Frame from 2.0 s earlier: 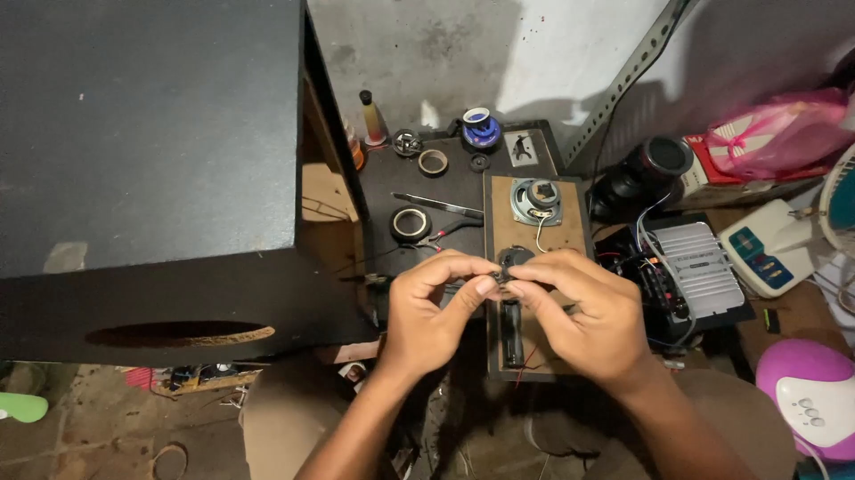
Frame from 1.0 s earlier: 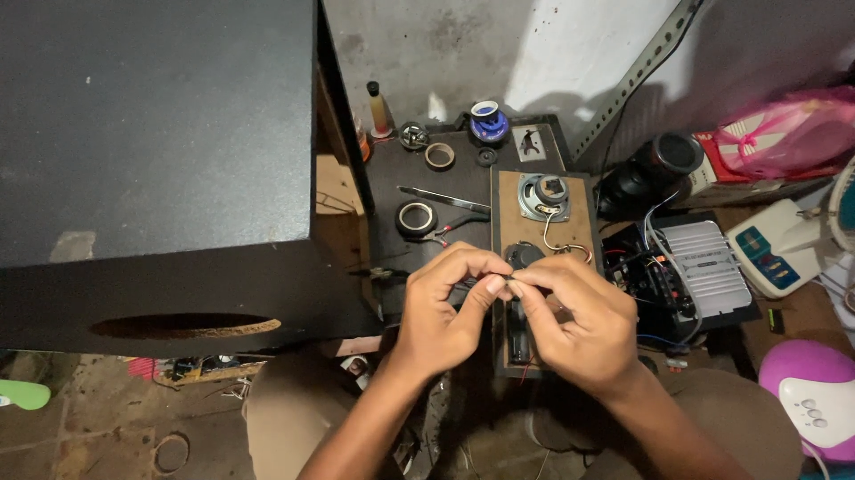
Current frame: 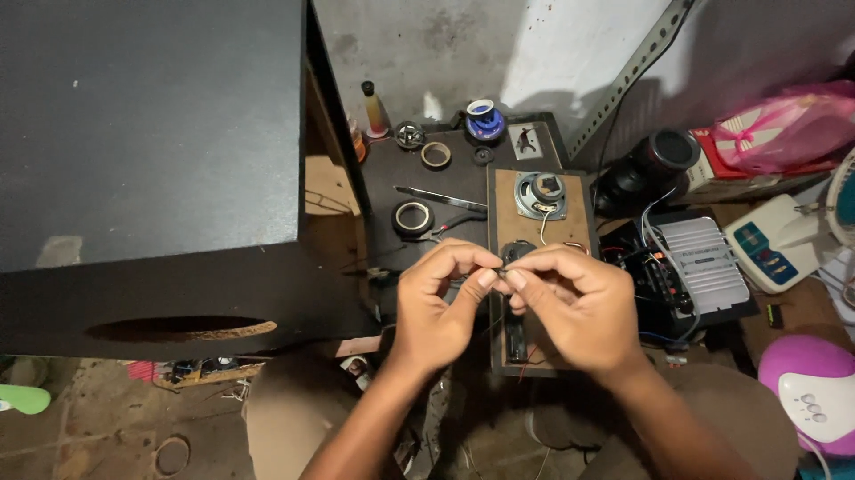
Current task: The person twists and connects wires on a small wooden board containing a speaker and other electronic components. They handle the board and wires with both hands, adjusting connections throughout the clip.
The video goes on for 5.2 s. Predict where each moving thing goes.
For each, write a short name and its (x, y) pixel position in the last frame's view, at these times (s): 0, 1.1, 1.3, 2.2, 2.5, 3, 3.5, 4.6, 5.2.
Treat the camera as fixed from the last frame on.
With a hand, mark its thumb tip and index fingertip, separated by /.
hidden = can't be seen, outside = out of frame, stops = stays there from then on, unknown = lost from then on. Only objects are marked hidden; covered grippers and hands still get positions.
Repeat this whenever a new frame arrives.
left hand: (490, 265)/(497, 262) (485, 262)/(493, 260) (493, 263)/(498, 264) (499, 267)/(502, 270) (500, 270)/(501, 266) (496, 262)/(498, 257) (506, 273)/(508, 268) (491, 262)/(496, 264) (482, 259)/(482, 260)
right hand: (517, 274)/(509, 273) (514, 273)/(500, 272) (516, 274)/(508, 270) (515, 275)/(507, 279) (515, 270)/(508, 271) (525, 266)/(512, 266) (528, 276)/(514, 280) (509, 268)/(501, 263) (503, 270)/(496, 259)

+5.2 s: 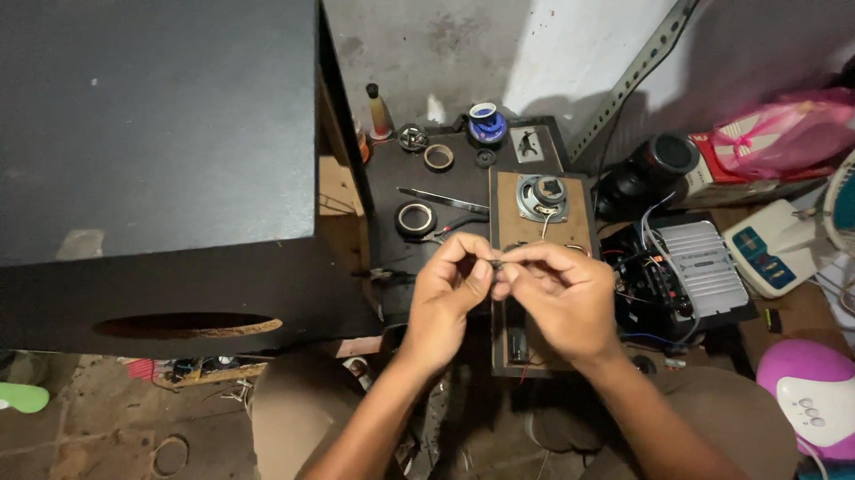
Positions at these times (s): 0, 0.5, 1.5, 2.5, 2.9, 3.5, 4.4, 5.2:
thin black wire: (497, 264) (513, 259) (512, 277) (527, 274) (528, 281) (520, 283) (527, 298) (521, 304)
left hand: (487, 259)/(487, 260) (516, 272)/(502, 259) (483, 266)/(497, 271) (501, 277)/(509, 267) (529, 295)/(526, 274) (504, 287)/(512, 287) (510, 295)/(522, 303) (509, 291)/(512, 304)
right hand: (507, 270)/(501, 259) (529, 259)/(516, 248) (535, 283)/(532, 266) (556, 278)/(551, 267) (539, 275)/(536, 265) (544, 287)/(532, 273) (522, 325)/(512, 287) (526, 302)/(513, 319)

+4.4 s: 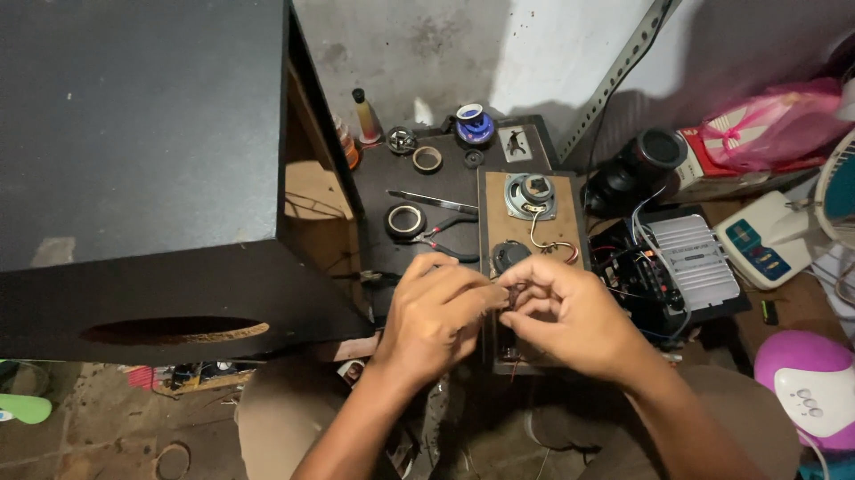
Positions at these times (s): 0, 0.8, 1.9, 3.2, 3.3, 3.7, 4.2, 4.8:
thin black wire: (509, 295) (502, 301) (502, 279) (478, 272) (476, 279) (470, 292) (475, 281) (513, 304)
left hand: (489, 291)/(502, 299) (487, 287)/(492, 300) (507, 285)/(503, 273) (509, 283)/(504, 272) (510, 285)/(505, 277) (492, 276)/(498, 290) (479, 273)/(493, 271) (507, 364)/(508, 341)
right hand: (507, 321)/(496, 285) (508, 299)/(496, 316) (511, 284)/(496, 280) (518, 287)/(508, 299) (516, 286)/(508, 302) (512, 294)/(507, 312) (534, 295)/(529, 312) (525, 311)/(518, 332)

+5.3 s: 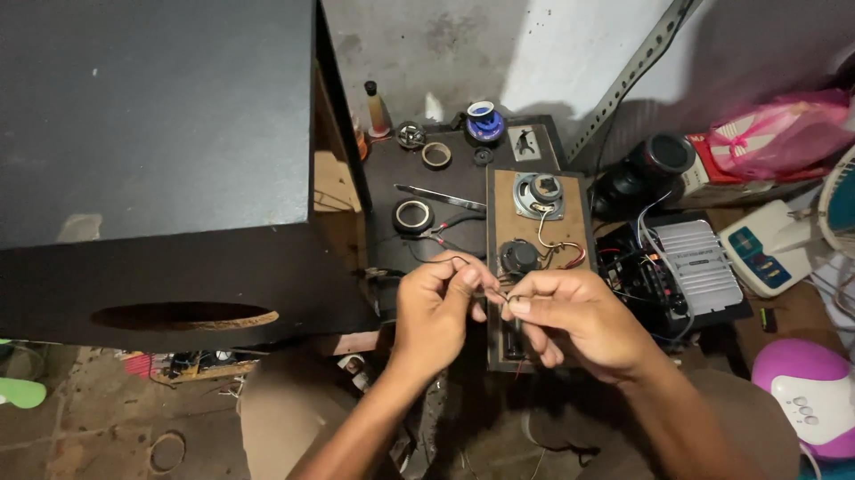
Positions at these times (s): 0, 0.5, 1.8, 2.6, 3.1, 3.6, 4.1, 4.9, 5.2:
thin black wire: (486, 288) (478, 279) (503, 267) (493, 276) (498, 275) (498, 274) (504, 282) (447, 258) (499, 301)
left hand: (479, 261)/(494, 287) (464, 248)/(469, 263) (453, 245)/(469, 260) (497, 269)/(500, 283) (482, 258)/(485, 274) (495, 263)/(491, 269) (510, 285)/(513, 290) (467, 246)/(470, 262) (541, 302)/(536, 309)
right hand: (516, 305)/(507, 318) (512, 295)/(496, 298) (597, 277)/(589, 272) (536, 308)/(539, 316) (532, 270)/(542, 284) (511, 290)/(515, 279) (517, 300)/(528, 325) (546, 462)/(553, 470) (569, 314)/(576, 284)

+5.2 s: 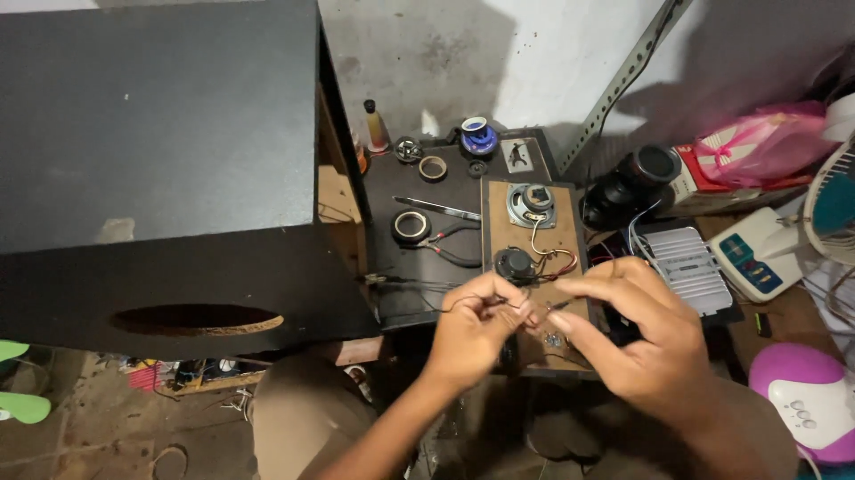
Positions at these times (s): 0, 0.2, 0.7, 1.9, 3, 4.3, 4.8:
thin black wire: (492, 303) (495, 303) (498, 304) (495, 275) (538, 252) (517, 262) (527, 279)
left hand: (531, 303)/(526, 310) (535, 305)/(531, 318) (527, 310)/(526, 262) (475, 231)/(500, 267) (485, 236)/(490, 216) (482, 234)/(504, 236) (510, 275)/(497, 291)
right hand: (556, 312)/(562, 283) (589, 256)/(597, 242) (513, 290)/(503, 287) (501, 299)/(495, 313) (581, 276)/(577, 275) (566, 281)/(564, 275) (561, 279)/(562, 280)

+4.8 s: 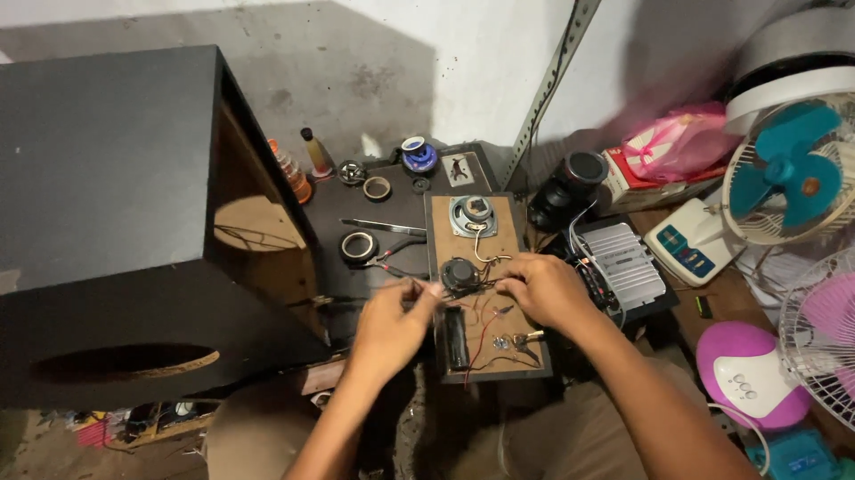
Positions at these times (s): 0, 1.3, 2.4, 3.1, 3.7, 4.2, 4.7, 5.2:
wooden board with speaker and components: (485, 283) (471, 304) (470, 302) (466, 307) (470, 302) (464, 302) (461, 280) (465, 265)
thin black wire: (465, 288) (454, 318) hidden hidden hidden hidden hidden hidden
left hand: (442, 286)/(435, 303) (424, 359)/(415, 368) (406, 346)/(407, 353) (398, 342)/(395, 353) (401, 315)/(410, 318) (392, 314)/(399, 320) (384, 317)/(391, 311) (381, 311)/(394, 304)
right hand: (499, 284)/(501, 285) (482, 316)/(476, 305) (505, 325)/(502, 316) (494, 335)/(494, 322) (498, 330)/(490, 320) (492, 350)/(486, 345) (495, 362)/(495, 362) (538, 326)/(541, 331)

